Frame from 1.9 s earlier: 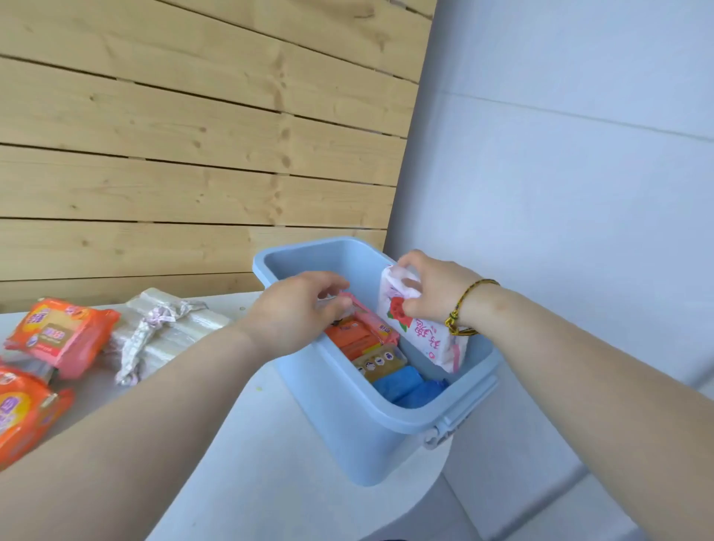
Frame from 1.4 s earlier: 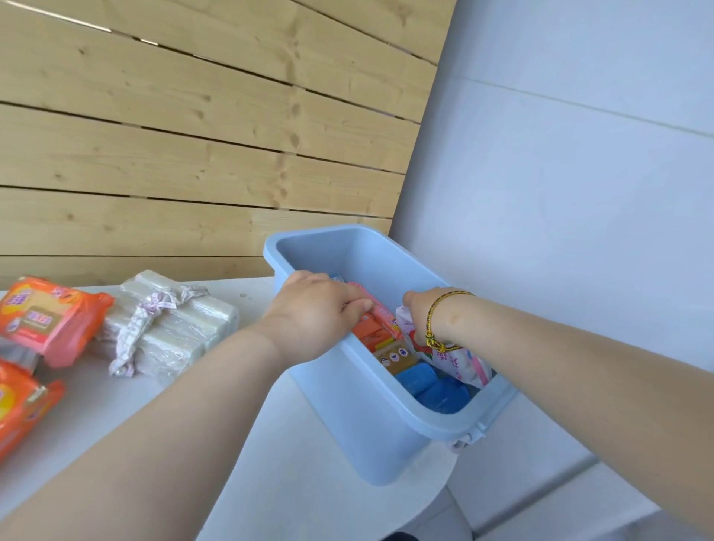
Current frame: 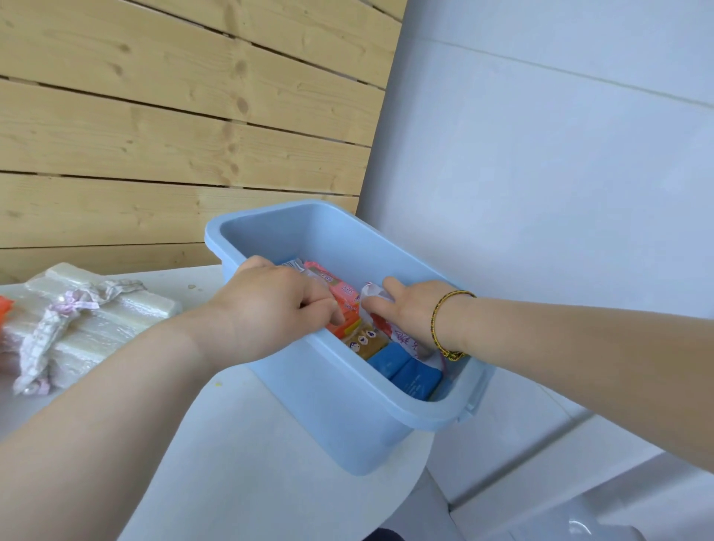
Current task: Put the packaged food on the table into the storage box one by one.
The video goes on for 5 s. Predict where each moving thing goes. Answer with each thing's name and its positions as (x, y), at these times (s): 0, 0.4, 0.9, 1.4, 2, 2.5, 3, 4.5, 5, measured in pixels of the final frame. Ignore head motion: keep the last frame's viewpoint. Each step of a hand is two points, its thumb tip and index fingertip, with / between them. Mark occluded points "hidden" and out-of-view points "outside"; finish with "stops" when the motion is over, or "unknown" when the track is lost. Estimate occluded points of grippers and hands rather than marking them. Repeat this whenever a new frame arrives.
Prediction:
white and pink packet: (399, 327) (401, 319) (393, 326) (377, 320) (408, 350) stops
orange packet: outside outside outside outside outside outside outside outside (257, 241)
left hand: (338, 293)/(349, 323) (339, 295)/(353, 322) (341, 286)/(352, 314) (338, 296)/(349, 315) (333, 310)/(361, 307) (309, 296)/(323, 297) outside/(0, 351) outside outside
right hand: (422, 342)/(361, 299) (419, 339)/(398, 297) (431, 356)/(423, 348) (403, 361)/(380, 336) (375, 341)/(359, 329) (340, 346)/(319, 327) (219, 290)/(231, 240) outside (233, 194)/(208, 194)

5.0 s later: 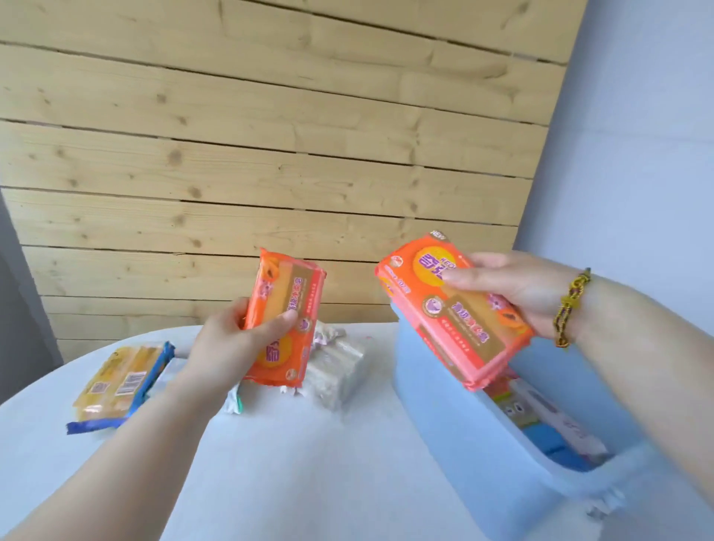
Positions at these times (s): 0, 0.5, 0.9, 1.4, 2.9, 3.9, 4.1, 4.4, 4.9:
orange packet: (455, 310) (470, 336) (449, 338) (431, 345) (466, 323) (451, 306) stops
orange packet: (283, 320) (417, 289) (407, 294) (407, 294) (481, 354) (464, 340) (458, 334) (456, 329) (450, 326)
left hand: (301, 312)/(286, 310) (434, 279)/(425, 285) (413, 282)/(414, 291) (419, 282)/(413, 291) (488, 363)/(465, 346) (465, 337)/(444, 312) (460, 330)/(437, 309) (455, 332)/(441, 277) (457, 344)/(440, 283)
right hand: (448, 286)/(428, 283) (453, 330)/(430, 312) (425, 322)/(408, 307) (443, 361)/(411, 310) (473, 297)/(475, 321) (461, 309)/(450, 292) (455, 306)/(458, 287) (468, 341)/(454, 289) (458, 341)/(448, 283)

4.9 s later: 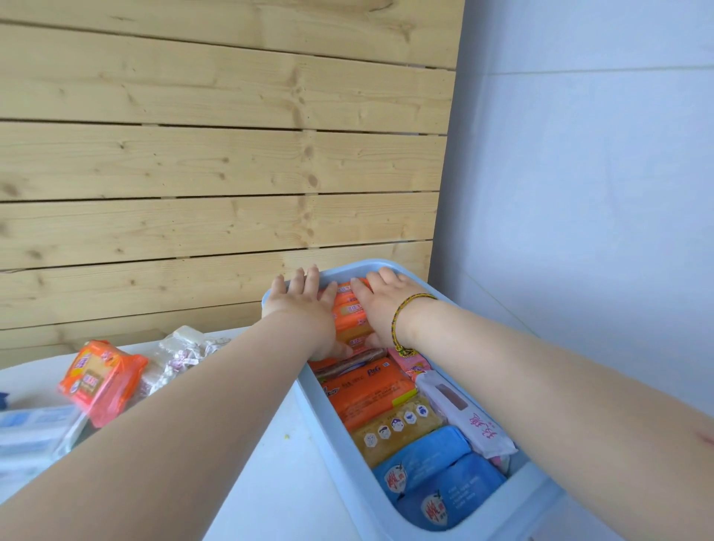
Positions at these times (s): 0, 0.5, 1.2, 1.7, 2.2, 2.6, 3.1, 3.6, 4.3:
orange packet: (349, 291) (334, 298) stops
orange packet: (103, 380) (103, 380) (59, 391) (88, 383) (7, 416) (4, 428) outside (384, 319) (344, 351)
yellow packet with blue edge: outside outside outside outside outside outside outside (211, 294) (302, 267)
left hand: (355, 341)/(336, 270) (284, 300)/(297, 288) outside outside outside outside outside (169, 274)/(149, 296) (304, 244)/(284, 248)
right hand: (360, 336)/(346, 268) (355, 284)/(338, 270) (59, 395)/(108, 345) (68, 411)/(125, 347) (12, 405)/(22, 402) (9, 417)/(22, 417) (17, 345)/(35, 318) (386, 328)/(372, 289) (345, 349)/(366, 326)

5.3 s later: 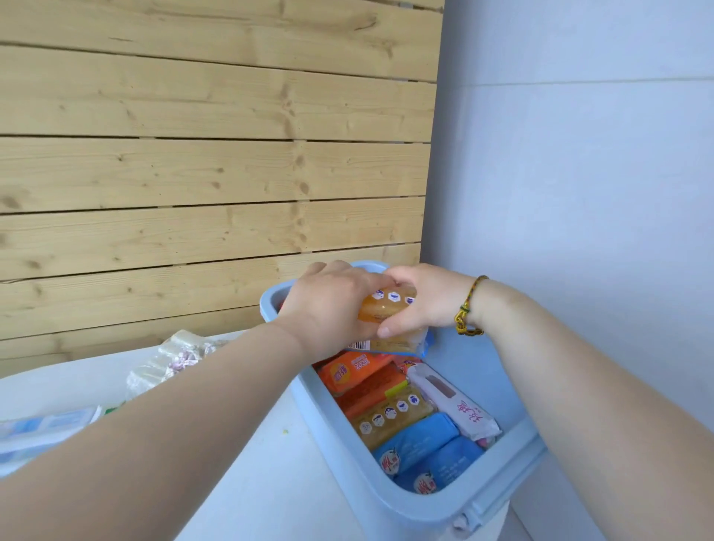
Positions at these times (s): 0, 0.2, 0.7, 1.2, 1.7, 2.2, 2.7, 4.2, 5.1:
orange packet: (351, 370) (351, 370) (405, 382) (370, 342) (357, 334) (360, 332) (360, 334) hidden (347, 348)
yellow packet with blue edge: (393, 318) (396, 318) (433, 280) (412, 290) (383, 289) (401, 332) (404, 333) hidden (406, 327)
white packet with green and blue print: (45, 435) (45, 435) (45, 435) (45, 435) (45, 435) (45, 435) (45, 435) (45, 435) (45, 466)
clear-wrapped white bundle tied with cloth: (173, 361) (173, 361) (173, 361) (173, 361) (173, 361) (173, 361) (173, 361) (173, 361) (178, 380)
left hand: (394, 319)/(400, 268) (387, 338)/(371, 239) (388, 407)/(382, 351) (352, 353)/(337, 345) (332, 334)/(329, 324) (334, 327)/(335, 302) (354, 332)/(342, 294) (33, 432)/(83, 391) (51, 477)/(56, 428)
right hand: (371, 333)/(364, 299) (385, 323)/(388, 306) (432, 275)/(461, 277) (406, 279)/(428, 264) (395, 307)/(395, 274) (392, 314)/(381, 288) (377, 320)/(361, 286) (204, 318)/(192, 299) (100, 398)/(112, 342)

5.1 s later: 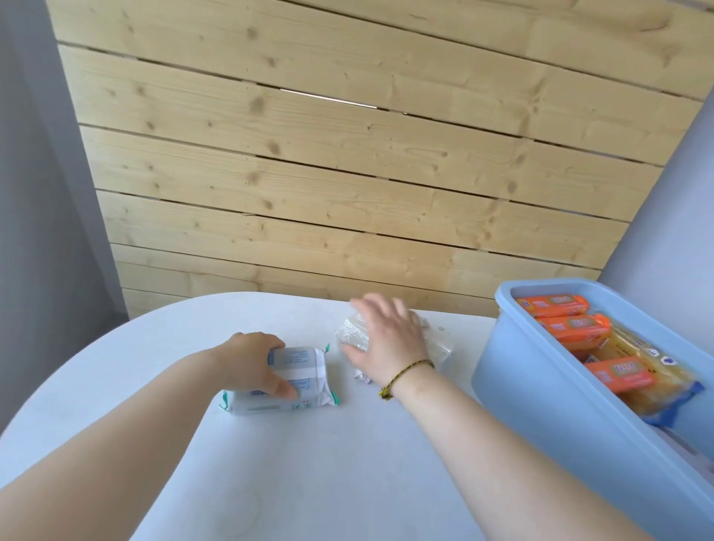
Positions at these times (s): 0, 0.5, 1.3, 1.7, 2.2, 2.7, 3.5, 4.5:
white packet with green and blue print: (280, 379) (279, 396) (421, 319) outside (605, 383) (574, 392) (608, 380) (573, 383)
clear-wrapped white bundle tied with cloth: (396, 344) (384, 346) (592, 246) outside outside outside (710, 469) (710, 469)
left hand: (295, 392)/(283, 350) (290, 394)/(287, 363) (454, 328)/(446, 304) outside (633, 383)/(603, 350) (610, 399)/(597, 356) (620, 376)/(607, 340) (564, 329)/(560, 307)
right hand: (339, 339)/(347, 293) (370, 374)/(381, 299) (591, 253)/(628, 169) outside outside outside/(683, 323) outside/(663, 354) outside

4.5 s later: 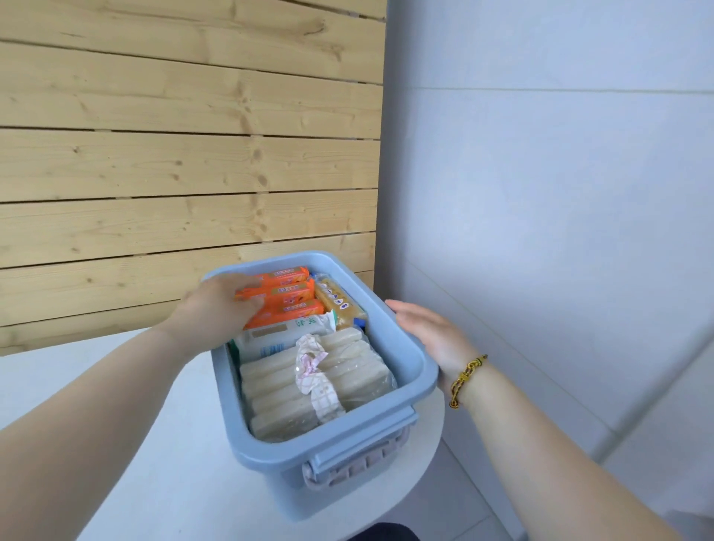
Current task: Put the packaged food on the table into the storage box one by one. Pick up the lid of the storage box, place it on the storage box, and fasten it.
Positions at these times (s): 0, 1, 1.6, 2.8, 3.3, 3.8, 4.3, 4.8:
white storage box lid: hidden outside outside outside (280, 312) (328, 327) (298, 340) (188, 355)
blue storage box: (318, 379) (318, 379) (318, 379) (318, 379) (318, 379) (318, 379) (306, 455) (215, 465)
left hand: (259, 293)/(266, 275) outside outside outside (170, 305)/(157, 293) (247, 306)/(230, 300) (212, 338)/(216, 345) (141, 395)/(155, 403)
right hand: (388, 314)/(375, 304) outside outside outside (367, 310)/(367, 260) (406, 323)/(389, 321) (366, 314)/(360, 298) (268, 290)/(292, 258)

